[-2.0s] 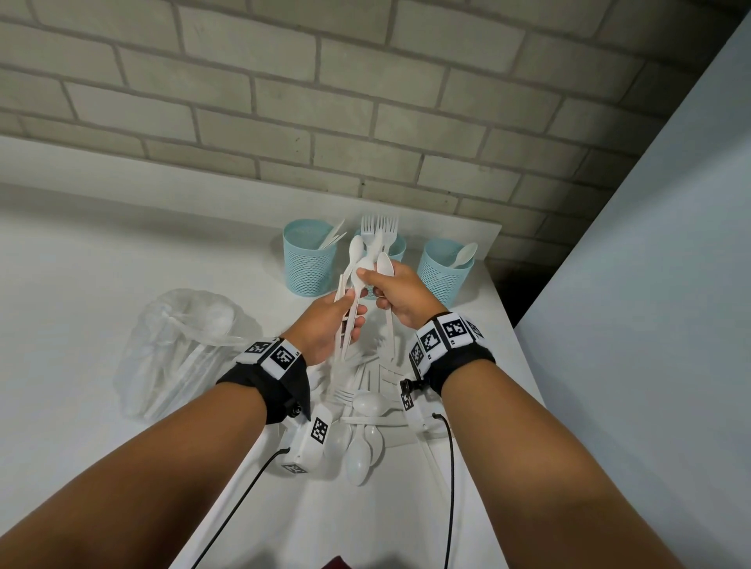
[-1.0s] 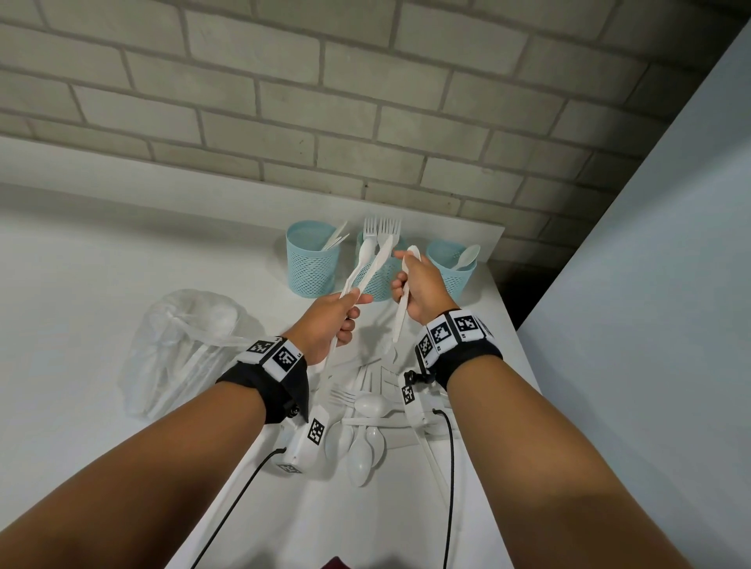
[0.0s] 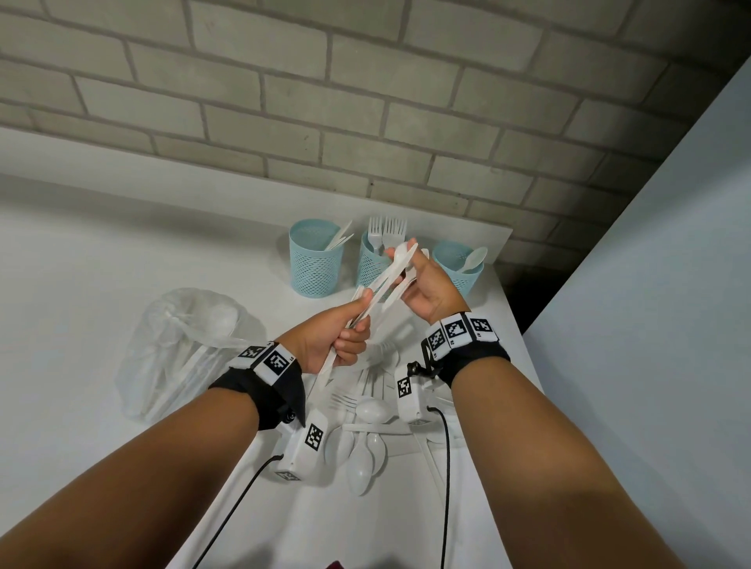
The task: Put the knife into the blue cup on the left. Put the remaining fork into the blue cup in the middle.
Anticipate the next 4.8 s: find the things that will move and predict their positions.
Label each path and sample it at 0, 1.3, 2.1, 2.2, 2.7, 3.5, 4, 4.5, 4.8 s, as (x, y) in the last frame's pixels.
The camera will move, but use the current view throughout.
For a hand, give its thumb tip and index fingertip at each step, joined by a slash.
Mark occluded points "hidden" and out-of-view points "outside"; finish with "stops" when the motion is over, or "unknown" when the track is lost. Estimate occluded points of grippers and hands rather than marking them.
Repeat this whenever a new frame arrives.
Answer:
white plastic knife: (384, 285) (356, 270) (343, 256) (333, 255) (327, 268) (364, 283) (375, 203) hidden hidden
white plastic knife: (329, 361) (343, 333) (333, 332) (334, 333) (357, 293) (362, 280) (369, 202) hidden hidden
small bunch of white plastic spoons: (400, 289) (460, 240) (465, 260) (465, 260) (465, 260) (465, 260) hidden hidden hidden
left hand: (369, 287)/(356, 327) (350, 262)/(373, 282) (343, 257)/(360, 273) (334, 257)/(349, 270) (333, 269)/(348, 272) (357, 275)/(382, 306) (337, 290)/(345, 305) (371, 439)/(338, 347) (383, 480)/(344, 362)
right hand: (409, 240)/(391, 250) (473, 202)/(479, 207) (352, 240)/(348, 260) (334, 289)/(337, 317) (382, 301)/(386, 303) (360, 270)/(354, 266) (366, 199)/(369, 192) (326, 201)/(338, 189) (402, 322)/(404, 318)

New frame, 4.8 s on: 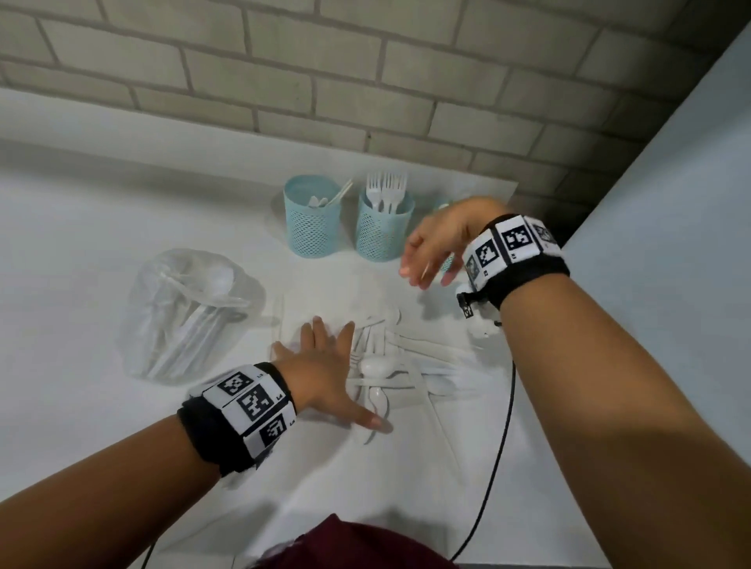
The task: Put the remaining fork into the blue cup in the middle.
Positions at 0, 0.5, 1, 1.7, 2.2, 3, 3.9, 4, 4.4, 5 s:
bunch of white plastic knives: hidden hidden hidden hidden hidden hidden (429, 228) (410, 242) (376, 282) (372, 273)
left hand: (386, 429)/(345, 319) (308, 342)/(293, 316) (340, 349)/(331, 353) (347, 341)/(341, 346) (352, 328)/(349, 339) (333, 295)/(341, 286) (340, 272)/(356, 263) (350, 265)/(356, 257) (352, 265)/(353, 261) (365, 290)/(376, 276)
right hand: (403, 277)/(405, 274) (439, 358)/(444, 336) (429, 339)/(435, 345) (416, 376)/(433, 368) (367, 326)/(384, 331) (416, 313)/(421, 312) (414, 215)/(397, 232) (393, 227)/(381, 242) (367, 256)/(350, 266) (357, 266)/(358, 260)

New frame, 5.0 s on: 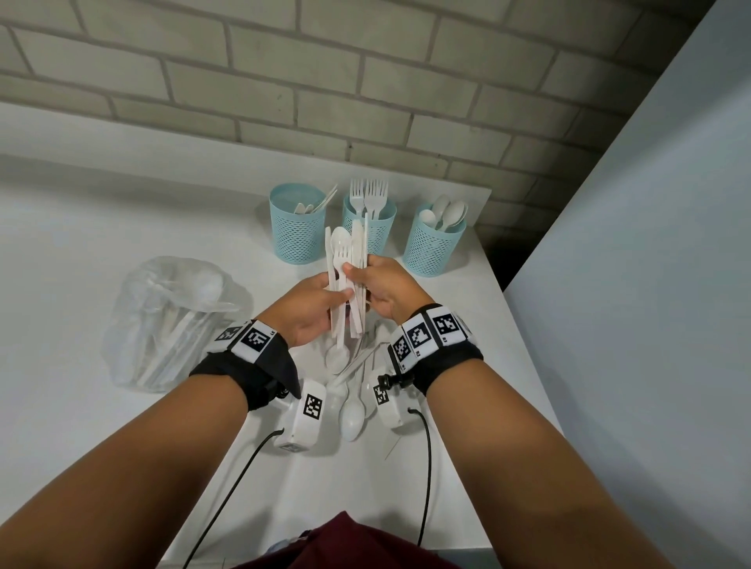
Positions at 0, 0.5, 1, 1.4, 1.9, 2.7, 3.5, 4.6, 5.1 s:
bunch of white plastic knives: (358, 276) (357, 276) (355, 271) (333, 256) (328, 259) (369, 272) (382, 275) (390, 274) (379, 177)
white plastic knife: hidden hidden hidden hidden hidden (319, 288) (314, 288) (319, 284) (287, 265)
white plastic fork: (341, 287) (340, 296) (330, 292) (316, 280) (312, 289) (330, 294) (329, 296) (333, 290) (299, 285)
white plastic spoon: (341, 264) (343, 276) (344, 274) (323, 266) (319, 271) (333, 273) (328, 276) (336, 272) (299, 261)
left hand: (352, 292)/(362, 278) (355, 289)/(364, 288) (350, 285)/(354, 281) (331, 280)/(338, 277) (324, 280)/(332, 272) (345, 284)/(350, 283) (343, 287)/(344, 285) (345, 284)/(352, 283) (311, 269)/(317, 267)
right hand: (344, 270)/(343, 264) (352, 255)/(341, 264) (366, 263)/(382, 236) (379, 269)/(385, 266) (385, 272)/(376, 272) (358, 266)/(354, 273) (354, 258)/(361, 264) (385, 251)/(372, 266) (368, 156)/(349, 176)

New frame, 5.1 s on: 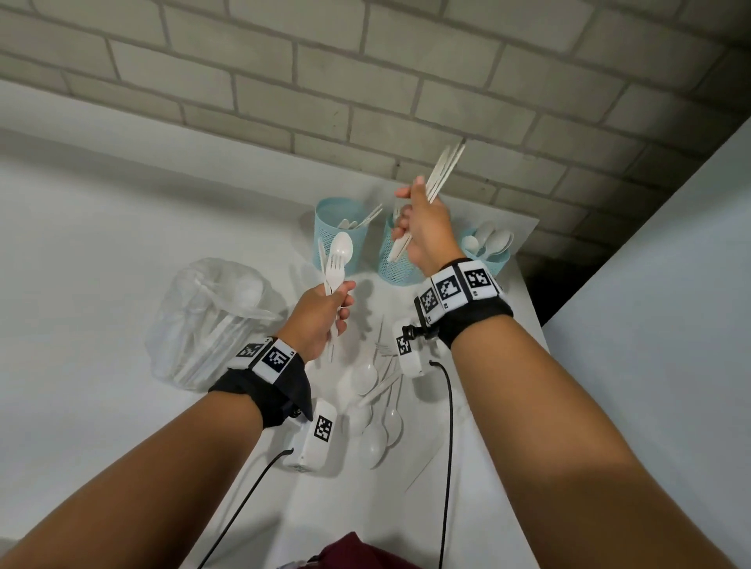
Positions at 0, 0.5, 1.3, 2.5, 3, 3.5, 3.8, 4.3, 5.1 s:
bunch of white plastic knives: (427, 201) (380, 158) (362, 219) stops
white plastic knife: (325, 279) (316, 281) (345, 288) (364, 279) (369, 280) (389, 287) (385, 284) (388, 292) (364, 279)
white plastic fork: (334, 299) (326, 295) (355, 294) (465, 174) (416, 214) hidden hidden hidden hidden
white plastic spoon: (338, 276) (326, 272) (355, 271) (377, 272) (384, 272) (430, 259) (523, 220) (512, 228) hidden
left hand: (349, 286)/(354, 283) (328, 279)/(343, 281) (360, 286)/(371, 285) (375, 283)/(389, 280) (379, 280)/(395, 278) (403, 284)/(413, 287) (393, 281)/(410, 286) (388, 288)/(394, 286) (358, 262)/(349, 262)
right hand: (418, 179)/(397, 197) (355, 135)/(349, 154) (423, 200)/(432, 197) (458, 180)/(478, 149) (415, 192)/(419, 190) (449, 214)/(431, 226) (576, 170)/(554, 173) (528, 196)/(528, 208) (370, 269)/(379, 283)

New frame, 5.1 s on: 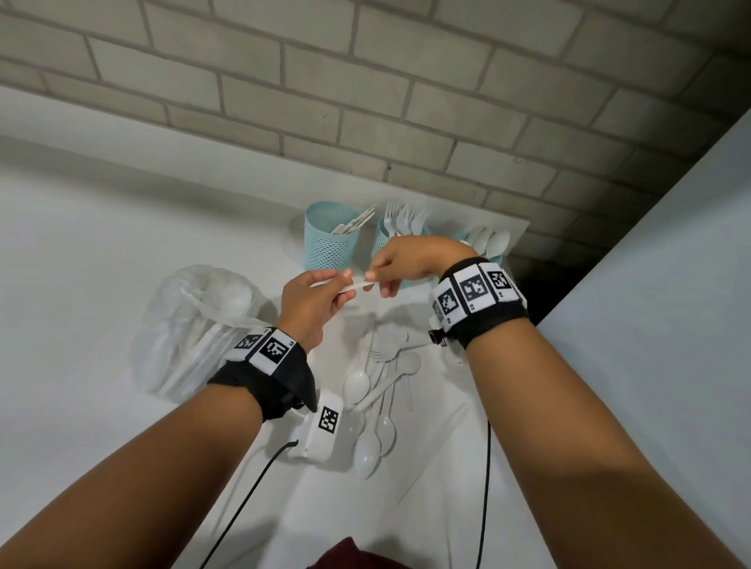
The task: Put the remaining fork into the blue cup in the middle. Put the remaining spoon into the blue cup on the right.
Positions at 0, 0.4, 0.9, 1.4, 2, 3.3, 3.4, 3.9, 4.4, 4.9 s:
white plastic knife: (356, 285) (382, 190) (350, 211) hidden hidden hidden hidden hidden hidden hidden
white plastic fork: (397, 350) (397, 350) (397, 350) (397, 350) (407, 346) (439, 279) (439, 273) (441, 201) (409, 226) hidden
bunch of white plastic spoons: (378, 411) (378, 411) (378, 411) (378, 411) (385, 377) (375, 313) (376, 309) (368, 301) stops
left hand: (349, 268)/(340, 268) (327, 263)/(329, 272) (366, 343)/(355, 339) (382, 397)/(343, 326) (393, 432)/(362, 344) (380, 332)/(376, 326) (378, 331)/(375, 325) (369, 323)/(368, 315) (370, 317)/(369, 310) (373, 322)/(370, 311)
right hand: (362, 275)/(371, 289) (388, 207)/(382, 194) (351, 186)/(354, 171) (430, 241)/(421, 234) (415, 361)/(416, 340) (423, 276)/(409, 296) (430, 259)/(414, 283) (426, 200)/(419, 212) (396, 219)/(409, 231) (375, 293)/(394, 287)

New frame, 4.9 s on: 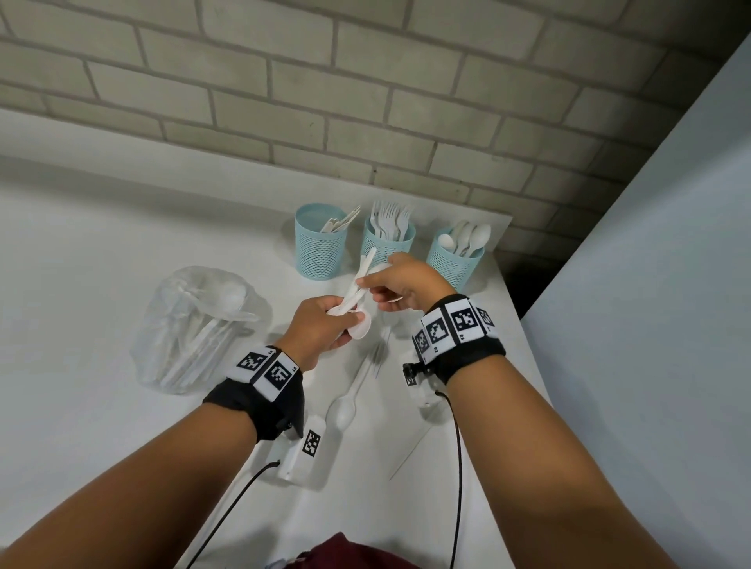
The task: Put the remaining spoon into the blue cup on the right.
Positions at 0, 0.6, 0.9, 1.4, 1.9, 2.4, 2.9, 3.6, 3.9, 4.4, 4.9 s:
bunch of white plastic spoons: (358, 293) (369, 314) (371, 317) (368, 304) (361, 303) (355, 301) (361, 312) (349, 303) (356, 325) (434, 229) (482, 221)
left hand: (361, 312)/(359, 303) (363, 326)/(371, 324) (364, 328)/(366, 313) (355, 289)/(329, 259) (336, 274)/(342, 280) (338, 279)/(337, 279) (340, 260)/(341, 263) (352, 279)/(340, 267) (342, 284)/(347, 267) (353, 277)/(356, 275) (366, 341)/(360, 339)
right hand: (362, 284)/(379, 277) (375, 250)/(371, 251) (371, 292)/(371, 298) (367, 292)/(367, 312) (353, 305)/(348, 309) (358, 298)/(347, 303) (340, 305)/(336, 319) (338, 309)/(345, 300) (329, 313)/(334, 327) (426, 217)/(417, 223) (468, 204)/(484, 201)

